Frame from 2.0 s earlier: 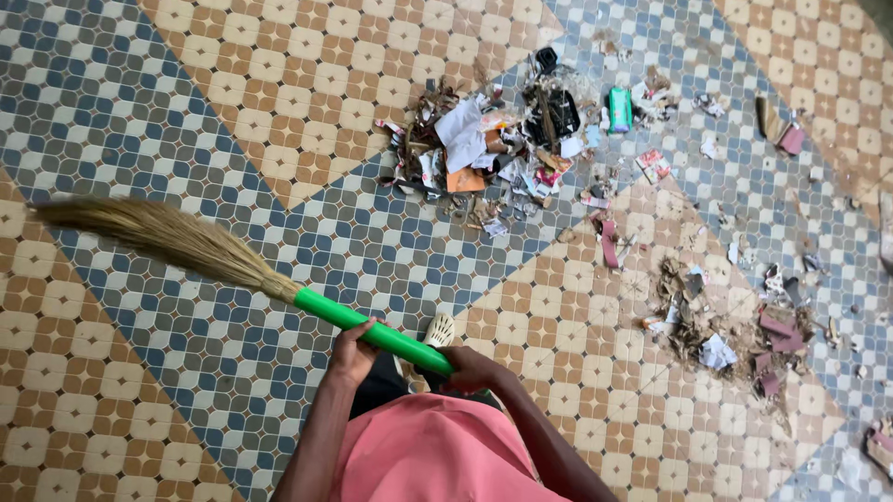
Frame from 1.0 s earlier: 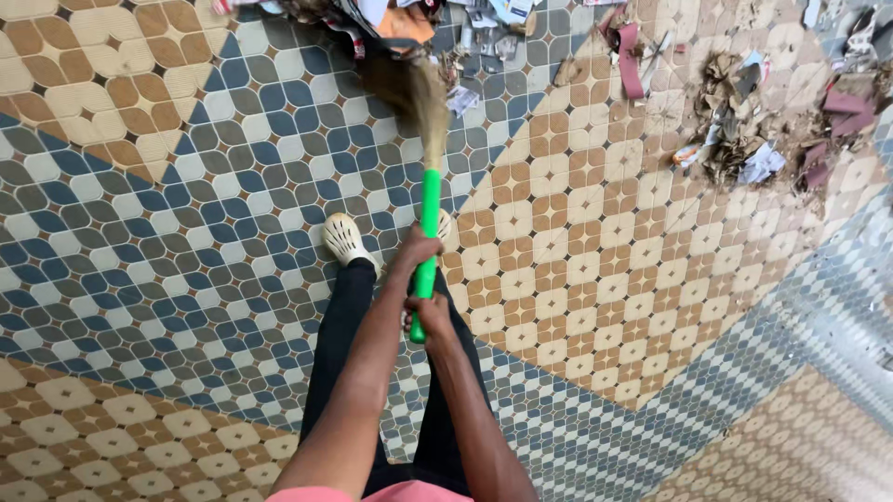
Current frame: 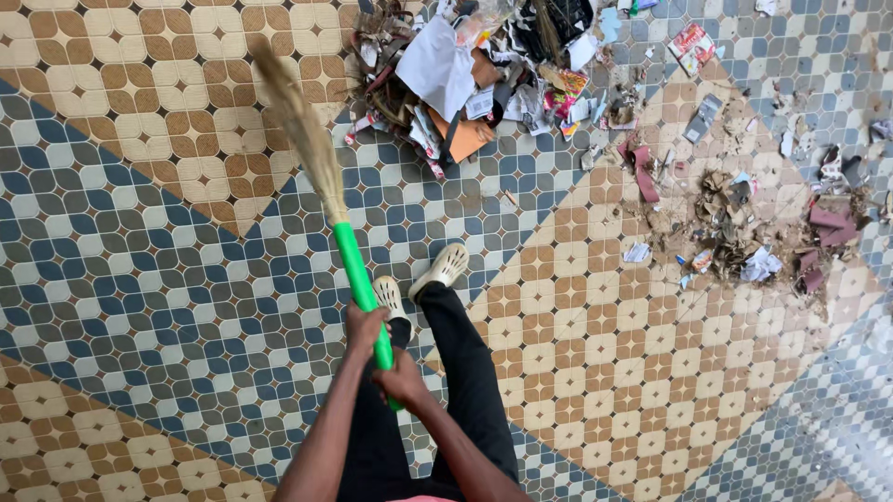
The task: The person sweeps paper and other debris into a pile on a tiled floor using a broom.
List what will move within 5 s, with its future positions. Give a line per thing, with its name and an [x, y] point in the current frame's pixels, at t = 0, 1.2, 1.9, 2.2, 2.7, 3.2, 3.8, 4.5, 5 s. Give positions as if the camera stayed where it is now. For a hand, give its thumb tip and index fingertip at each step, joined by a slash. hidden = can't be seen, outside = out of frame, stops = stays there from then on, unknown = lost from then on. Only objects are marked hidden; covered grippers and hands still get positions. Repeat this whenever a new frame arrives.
grass broom with green handle: [342, 226] [482, 216] [318, 90] [437, 95] [517, 108] outside outside outside outside
pile of paper and mixed debris: [474, 77] [639, 23] [592, 13] [591, 16] outside outside outside [611, 47] [611, 47]
left hand: [389, 311]/[380, 306] [482, 319]/[469, 301] [343, 170]/[343, 173] [420, 172]/[417, 169] [503, 228]/[494, 203] [347, 69]/[345, 70] [445, 77]/[441, 78] outside outside
right hand: [374, 376]/[376, 362] [434, 373]/[443, 366] [316, 205]/[321, 205] [384, 191]/[384, 193] [451, 278]/[462, 265] [309, 96]/[313, 96] [382, 59]/[383, 70] outside outside

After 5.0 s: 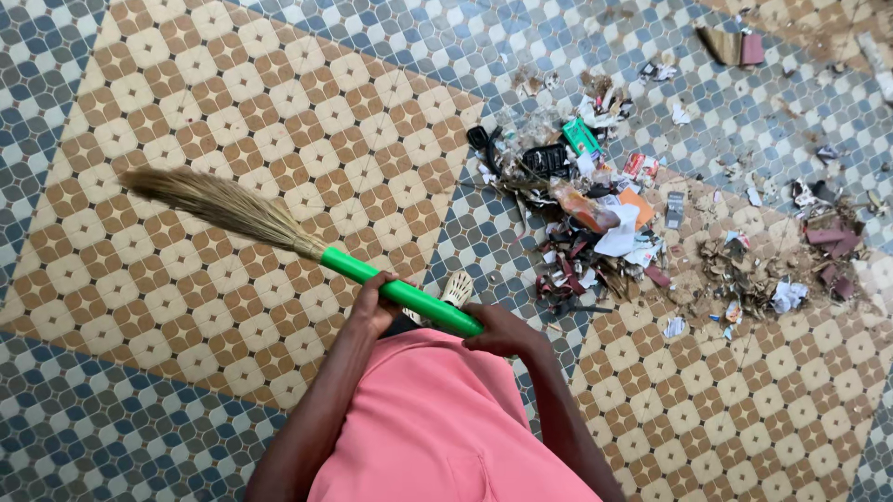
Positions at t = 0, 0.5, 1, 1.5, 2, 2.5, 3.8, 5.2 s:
grass broom with green handle: [318, 254] [294, 167] [399, 205] [510, 256] [420, 158] [476, 155] [446, 53] [546, 60]
pile of paper and mixed debris: [586, 206] [586, 206] [586, 206] [581, 159] [581, 190] stops
left hand: [395, 278]/[399, 280] [354, 227]/[353, 234] [396, 256]/[395, 256] [480, 307]/[477, 294] [429, 218]/[424, 220] [464, 201]/[463, 204] [445, 109]/[444, 111] [524, 100]/[519, 103]
right hand: [469, 347]/[464, 318] [357, 296]/[367, 288] [364, 277]/[369, 278] [429, 306]/[431, 309] [401, 255]/[407, 252] [442, 203]/[445, 209] [429, 111]/[433, 116] [501, 92]/[502, 95]

